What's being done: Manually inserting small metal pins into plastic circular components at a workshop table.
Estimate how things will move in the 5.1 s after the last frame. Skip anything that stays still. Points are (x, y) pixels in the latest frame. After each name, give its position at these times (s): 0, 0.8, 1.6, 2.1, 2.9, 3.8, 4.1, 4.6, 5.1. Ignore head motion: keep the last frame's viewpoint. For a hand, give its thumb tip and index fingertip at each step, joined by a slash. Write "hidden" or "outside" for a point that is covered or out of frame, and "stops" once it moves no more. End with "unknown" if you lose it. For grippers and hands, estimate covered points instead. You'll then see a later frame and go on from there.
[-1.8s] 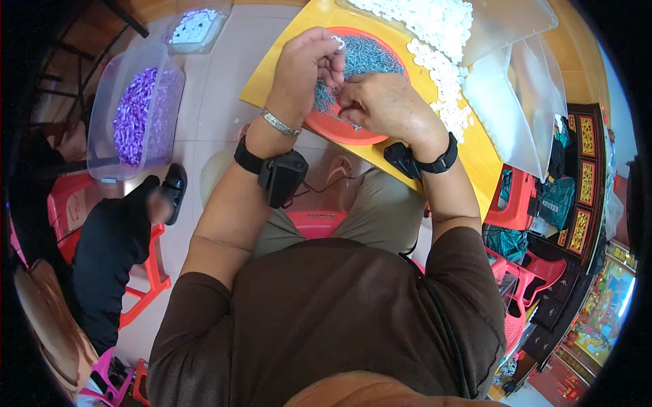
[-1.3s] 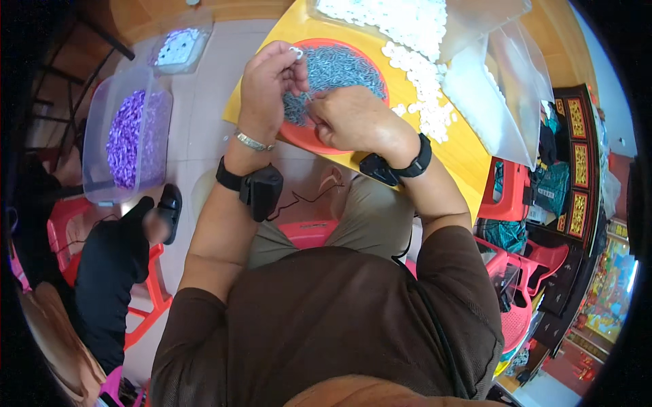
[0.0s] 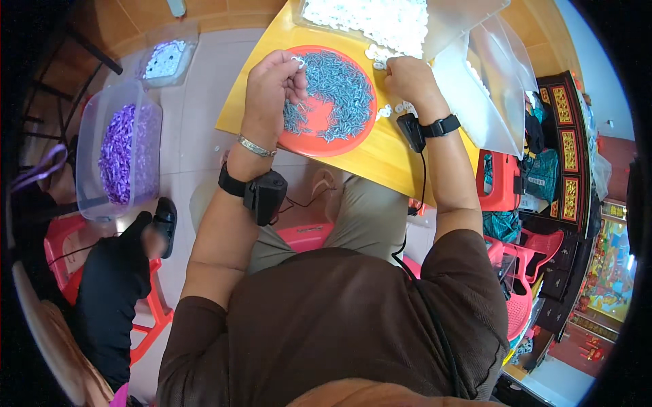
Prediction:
white plastic component: (298, 62) (291, 60) (289, 59) (306, 62) (324, 78) (327, 84) (323, 84) (321, 88) (315, 82)
left hand: (293, 61)/(301, 69) (288, 62)/(295, 67) (287, 59)/(294, 61) (301, 63)/(307, 67) (322, 81)/(324, 87) (325, 92)/(316, 96) (320, 87)/(318, 93) (318, 93)/(316, 94) (311, 84)/(311, 91)
right hand: (392, 76)/(395, 76) (357, 77)/(351, 71) (331, 57)/(324, 53) (362, 57)/(357, 48) (342, 66)/(337, 69) (329, 84)/(333, 87) (335, 76)/(328, 81) (329, 86)/(331, 88) (363, 62)/(360, 58)

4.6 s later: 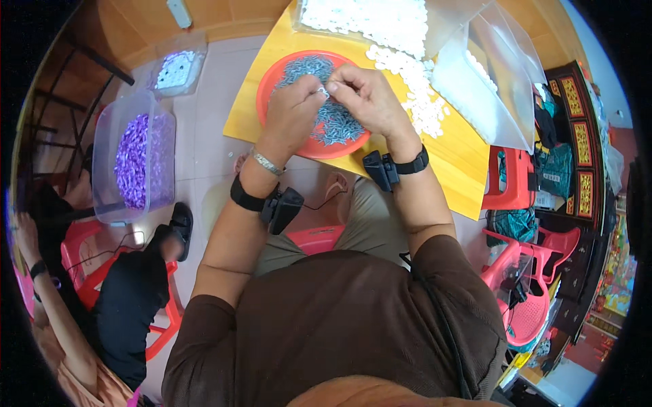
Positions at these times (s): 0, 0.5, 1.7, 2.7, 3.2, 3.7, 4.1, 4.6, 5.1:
white plastic component: (323, 92) (316, 85) (321, 80) (316, 80) (316, 81) (313, 79) (316, 82) stops
white plastic round cap: hidden hidden (351, 62) (324, 67) (323, 69) (318, 76) (319, 77) (319, 81) (319, 83)
left hand: (320, 96)/(318, 98) (313, 88)/(313, 95) (319, 83)/(319, 91) (313, 82)/(315, 88) (314, 84)/(314, 91) (314, 83)/(316, 90) (308, 76)/(316, 85) (307, 75)/(319, 79) (306, 79)/(316, 89)
right hand: (330, 89)/(333, 91) (363, 63)/(360, 59) (358, 63)/(350, 57) (333, 68)/(323, 61) (331, 73)/(322, 62) (325, 84)/(317, 73) (322, 89)/(315, 69) (315, 89)/(312, 69) (313, 90)/(313, 79)

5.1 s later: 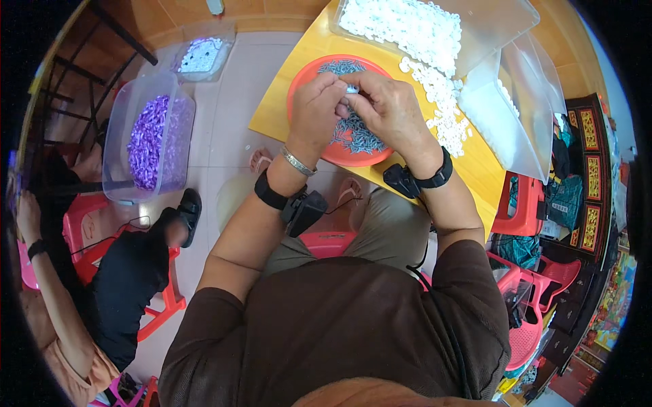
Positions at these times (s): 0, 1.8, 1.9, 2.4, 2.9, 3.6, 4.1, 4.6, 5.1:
white plastic component: hidden hidden hidden hidden (354, 87) (331, 76) (336, 77) (352, 84) (351, 84)
small metal pin: hidden hidden hidden hidden hidden (359, 96) (363, 77) (360, 81) (355, 82)
left hand: (340, 83)/(349, 95) (333, 80)/(341, 93) (334, 80)/(342, 93) (340, 83)/(348, 95) (355, 93)/(357, 99) (330, 77)/(337, 88) (335, 79)/(341, 91) (348, 86)/(355, 92) (344, 84)/(354, 94)
right hand: (347, 96)/(348, 85) (415, 70)/(414, 69) (414, 70)/(413, 71) (416, 65)/(416, 67) (362, 89)/(364, 95) (362, 100)/(360, 94) (366, 81)/(367, 83) (366, 76)/(357, 77) (357, 79)/(359, 89)

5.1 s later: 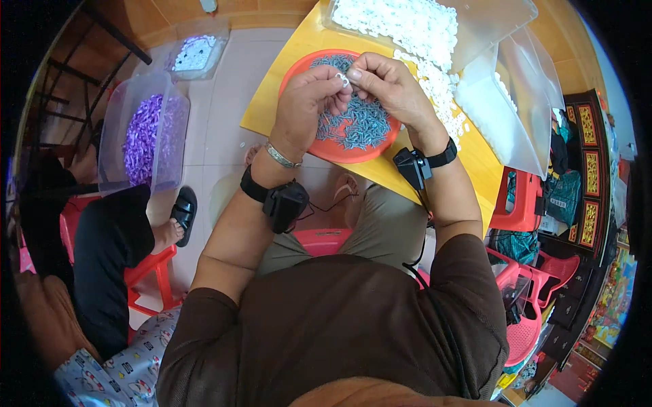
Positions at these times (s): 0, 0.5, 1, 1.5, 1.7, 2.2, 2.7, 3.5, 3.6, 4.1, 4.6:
white plastic round cap: hidden hidden hidden hidden hidden hidden hidden (401, 70) (396, 63) (368, 70) (364, 70)
left hand: (336, 79)/(347, 89) (346, 86)/(351, 96) (345, 89)/(343, 100) (347, 91)/(345, 102) (347, 93)/(341, 103) (342, 88)/(339, 102) (339, 87)/(336, 101) (342, 86)/(341, 101) (341, 85)/(341, 100) (344, 85)/(347, 98) (347, 88)/(348, 98)
right hand: (350, 74)/(352, 84) (360, 72)/(359, 81) (353, 78)/(354, 86) (353, 79)/(355, 89) (350, 82)/(357, 91) (402, 55)/(401, 57) (420, 84)/(422, 80) (405, 74)/(408, 71) (400, 71)/(400, 66) (378, 71)/(370, 63) (371, 71)/(356, 60)

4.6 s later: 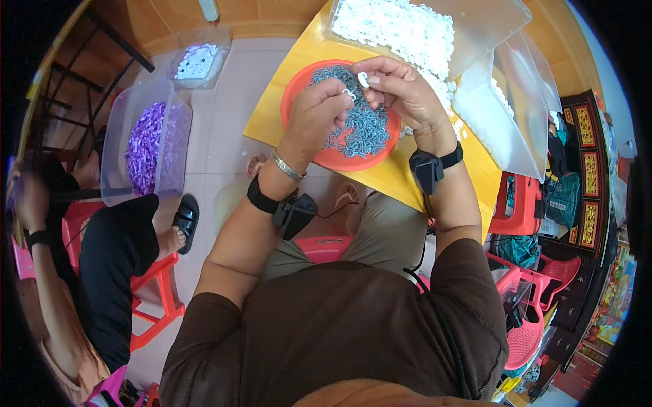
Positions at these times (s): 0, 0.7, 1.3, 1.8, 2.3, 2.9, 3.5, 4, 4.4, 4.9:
white plastic round cap: (363, 79) (354, 81) (351, 81) (351, 83) (348, 81) (343, 84) (341, 83) (341, 89) (342, 92) (343, 96)
left hand: (346, 98)/(348, 107) (340, 93)/(345, 103) (344, 97)/(347, 107) (339, 94)/(345, 106) (340, 94)/(344, 106) (340, 99)/(338, 110) (337, 93)/(341, 105) (332, 85)/(342, 98) (329, 85)/(340, 100) (328, 90)/(340, 104)
right hand: (369, 80)/(355, 69) (361, 77)/(352, 73) (360, 76)/(351, 71) (359, 79)/(352, 73) (357, 78)/(351, 73) (352, 82)/(346, 77) (346, 97)/(340, 80) (344, 102)/(337, 82) (338, 102)/(336, 85) (337, 102)/(338, 92)

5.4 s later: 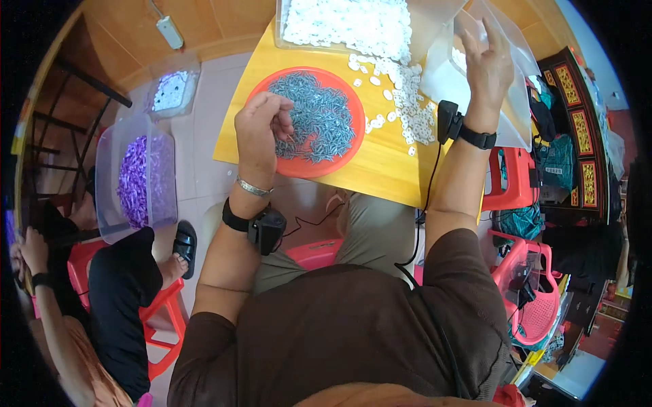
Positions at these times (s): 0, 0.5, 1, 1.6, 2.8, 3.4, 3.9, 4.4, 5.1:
white plastic component: hidden hidden hidden hidden (287, 100) (289, 100) (301, 102) (303, 105) (287, 99)
left hand: (275, 98)/(290, 107) (274, 99)/(289, 109) (279, 101)/(293, 110) (297, 104)/(309, 119) (286, 102)/(294, 113) (290, 104)/(296, 114) (300, 109)/(307, 111) (302, 110)/(305, 114) (285, 102)/(298, 110)
right hand: (464, 26)/(479, 18) (359, 85)/(358, 77) (366, 77)/(363, 74) (310, 108)/(307, 104) (322, 112)/(322, 108) (309, 95)/(322, 97) (304, 97)/(316, 110) (304, 95)/(318, 106) (308, 104)/(308, 106)

